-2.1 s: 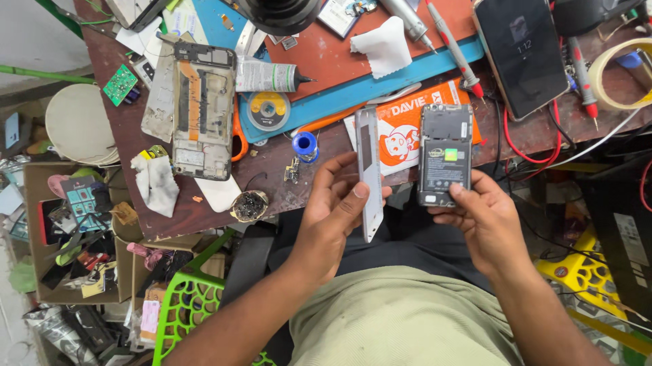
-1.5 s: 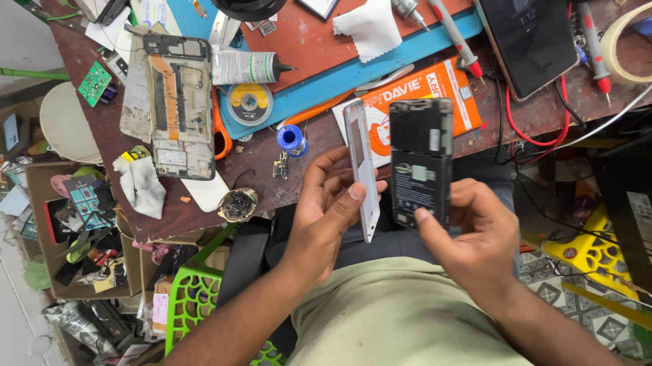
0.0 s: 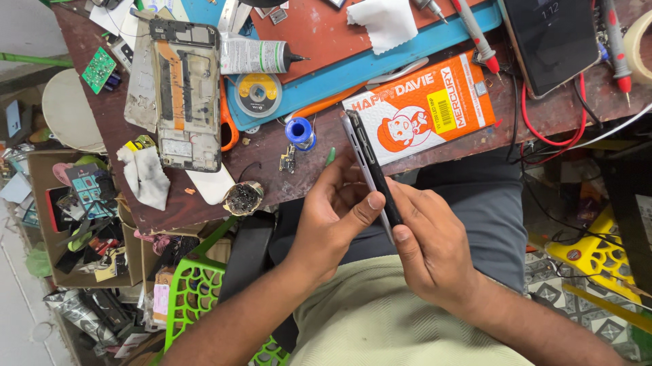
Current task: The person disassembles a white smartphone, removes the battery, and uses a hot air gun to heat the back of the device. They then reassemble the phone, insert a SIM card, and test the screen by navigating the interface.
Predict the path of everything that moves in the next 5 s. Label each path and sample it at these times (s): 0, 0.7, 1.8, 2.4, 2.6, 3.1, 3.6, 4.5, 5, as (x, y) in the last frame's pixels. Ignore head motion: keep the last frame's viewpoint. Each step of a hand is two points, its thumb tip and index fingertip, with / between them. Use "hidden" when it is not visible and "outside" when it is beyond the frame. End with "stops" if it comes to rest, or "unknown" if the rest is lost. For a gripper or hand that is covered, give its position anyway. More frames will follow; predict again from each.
black smartphone body: (377, 175) (403, 179) (445, 210) (421, 229) (394, 213) (384, 218) (380, 206) (347, 203) (331, 195)
silver phone back cover: (367, 175) (397, 184) (444, 208) (424, 230) (396, 217) (387, 220) (382, 215) (348, 205) (331, 197)
left hand: (379, 199)/(365, 146) (387, 198)/(383, 182) (373, 205)/(377, 174) (414, 240)/(410, 215) (401, 224)/(398, 214) (366, 209)/(371, 208) (346, 200)/(344, 201) (303, 206)/(319, 191) (263, 199)/(278, 188)
right hand: (394, 225)/(390, 180) (436, 227)/(431, 200) (486, 239)/(479, 201) (443, 244)/(436, 207) (418, 241)/(408, 205) (400, 228)/(398, 204) (422, 228)/(426, 204) (389, 216)/(396, 197) (388, 214)/(386, 192)

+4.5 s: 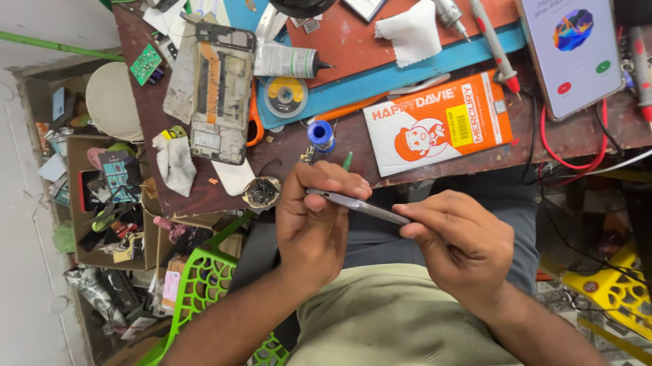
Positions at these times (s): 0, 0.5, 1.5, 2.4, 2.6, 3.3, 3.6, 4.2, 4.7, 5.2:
black smartphone body: (360, 205) (345, 196) (356, 197) (435, 215) (427, 222) (428, 224) (412, 227) (412, 218) (415, 205) (416, 209)
silver phone back cover: (360, 207) (344, 198) (356, 196) (435, 215) (427, 222) (428, 217) (412, 227) (412, 215) (415, 202) (416, 205)
left hand: (317, 203)/(334, 191) (281, 193)/(296, 185) (289, 177)/(305, 168) (414, 238)/(414, 207) (407, 227)/(420, 205) (410, 232)/(415, 203) (403, 234)/(407, 209) (393, 225)/(394, 199) (364, 210)/(378, 193) (389, 213)/(383, 201)
right hand: (399, 222)/(407, 205) (398, 221)/(398, 199) (585, 108)/(584, 96) (450, 230)/(454, 205) (433, 232)/(443, 206) (459, 225)/(471, 222) (423, 234)/(423, 213) (430, 230)/(441, 218) (453, 212)/(456, 191) (455, 204)/(461, 198)

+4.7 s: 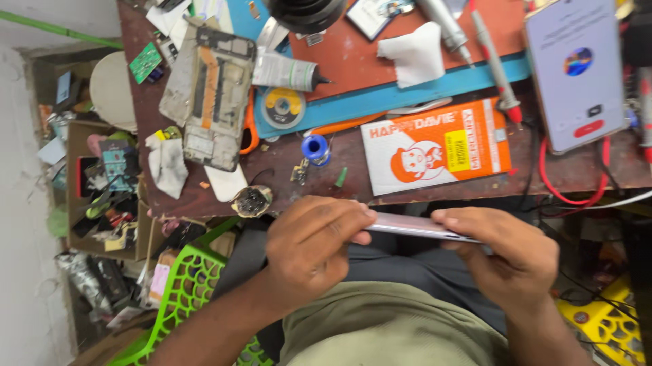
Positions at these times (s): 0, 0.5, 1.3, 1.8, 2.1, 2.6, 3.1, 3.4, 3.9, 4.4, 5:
black smartphone body: (405, 228) (405, 234) (437, 214) (441, 202) (470, 125) (424, 158) (412, 153) (412, 152) (419, 164) (472, 143) (465, 149)
left hand: (354, 228)/(368, 214) (378, 235)/(372, 223) (401, 255)/(408, 219) (403, 248)/(400, 207) (329, 172)/(325, 166) (314, 32)/(288, 37) (304, 38)/(289, 47) (297, 24)/(287, 34) (305, 39)/(292, 43) (320, 117)/(314, 115) (374, 202)/(364, 199)
right hand: (445, 237)/(449, 217) (447, 229)/(453, 224) (490, 220)/(409, 191) (485, 188)/(415, 170) (527, 117)/(463, 88) (449, 151)/(453, 129) (443, 138)/(446, 127) (442, 136)/(445, 125) (431, 169)/(434, 136) (516, 128)/(456, 103) (509, 140)/(450, 116)

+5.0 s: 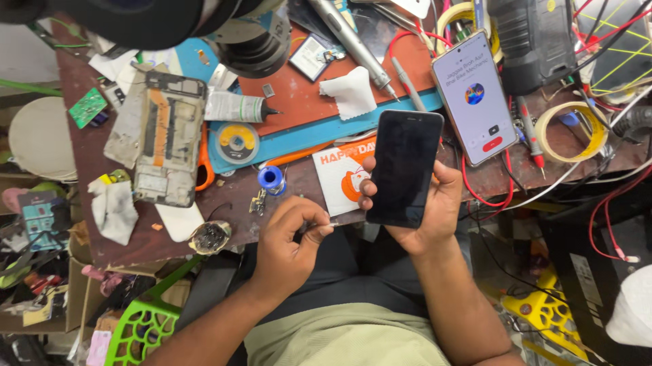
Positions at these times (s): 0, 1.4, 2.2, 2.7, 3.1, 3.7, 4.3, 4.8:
black smartphone body: (404, 169) (399, 174) (397, 171) (419, 163) (393, 179) (376, 168) stops
small metal SIM tray: (331, 226) hidden (357, 247) (347, 215) (349, 210) (352, 227) (340, 234) (344, 239)
left hand: (332, 225)/(322, 223) (369, 279)/(369, 269) (351, 247)/(345, 247) (338, 215)/(340, 213) (339, 216)/(344, 207) (348, 237)/(337, 228) (334, 245)/(326, 247) (327, 255)/(321, 266)
right hand: (437, 158)/(388, 141) (433, 166)/(380, 157) (433, 165)/(374, 142) (439, 163)/(405, 146) (392, 177)/(400, 146) (366, 230)/(359, 218) (396, 223)/(397, 218) (368, 247)/(362, 216)

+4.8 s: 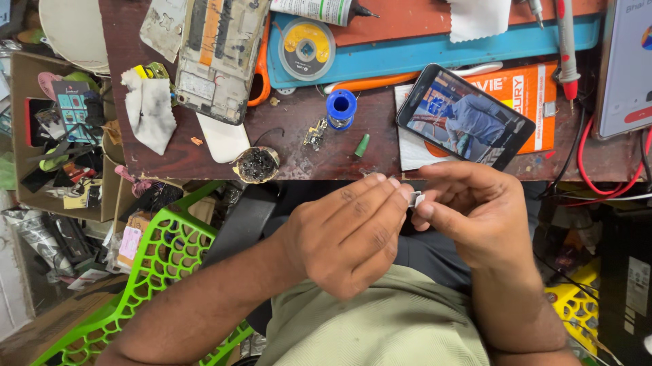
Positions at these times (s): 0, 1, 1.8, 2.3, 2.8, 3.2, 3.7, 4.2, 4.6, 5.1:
black smartphone body: (466, 119) (466, 119) (466, 119) (466, 119) (466, 119) (466, 119) (479, 123) (469, 189) (445, 178) (445, 178)
small metal SIM tray: (415, 198) (405, 182) (404, 187) (407, 174) (405, 174) (403, 163) (394, 143) (414, 206) (408, 189) (403, 184)
left hand: (390, 213)/(380, 223) (390, 196)/(382, 202) (395, 216)/(393, 207) (399, 216)/(410, 198) (402, 184)/(404, 169) (392, 163)/(400, 158) (390, 163)/(394, 138) (402, 230)/(403, 210) (400, 221)/(396, 196) (393, 207)/(390, 185)
right hand: (426, 209)/(426, 173) (429, 193)/(429, 180) (420, 191)/(414, 182) (420, 181)/(416, 167) (419, 183)/(417, 170) (436, 152)/(462, 129) (453, 158)/(512, 91) (504, 226)/(441, 153) (435, 225)/(448, 139) (418, 224)/(459, 139)

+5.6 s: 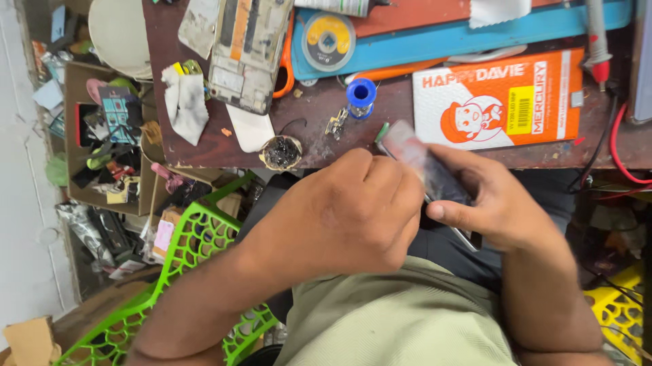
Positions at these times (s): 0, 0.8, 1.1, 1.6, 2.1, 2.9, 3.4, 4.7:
black smartphone body: (431, 183) (432, 204) (462, 183) (461, 178) (494, 154) (507, 153) (496, 164) (480, 216)
silver phone back cover: hidden (432, 206) (462, 184) (462, 180) (492, 154) (504, 154) (494, 165) (480, 216)
small metal SIM tray: hidden hidden outside outside hidden hidden (487, 121) hidden
left hand: (383, 216)/(375, 201) (442, 165)/(448, 156) (442, 158)/(465, 134) (421, 164)/(428, 155) outside (443, 28)/(435, 22) (448, 109)/(452, 86) (454, 220)/(439, 235)
right hand: (440, 214)/(428, 158) (436, 174)/(369, 214) (489, 150)/(401, 198) (488, 160)/(413, 175) (529, 170)/(456, 119) (545, 176)/(470, 115) (546, 174)/(452, 137) (513, 209)/(426, 209)

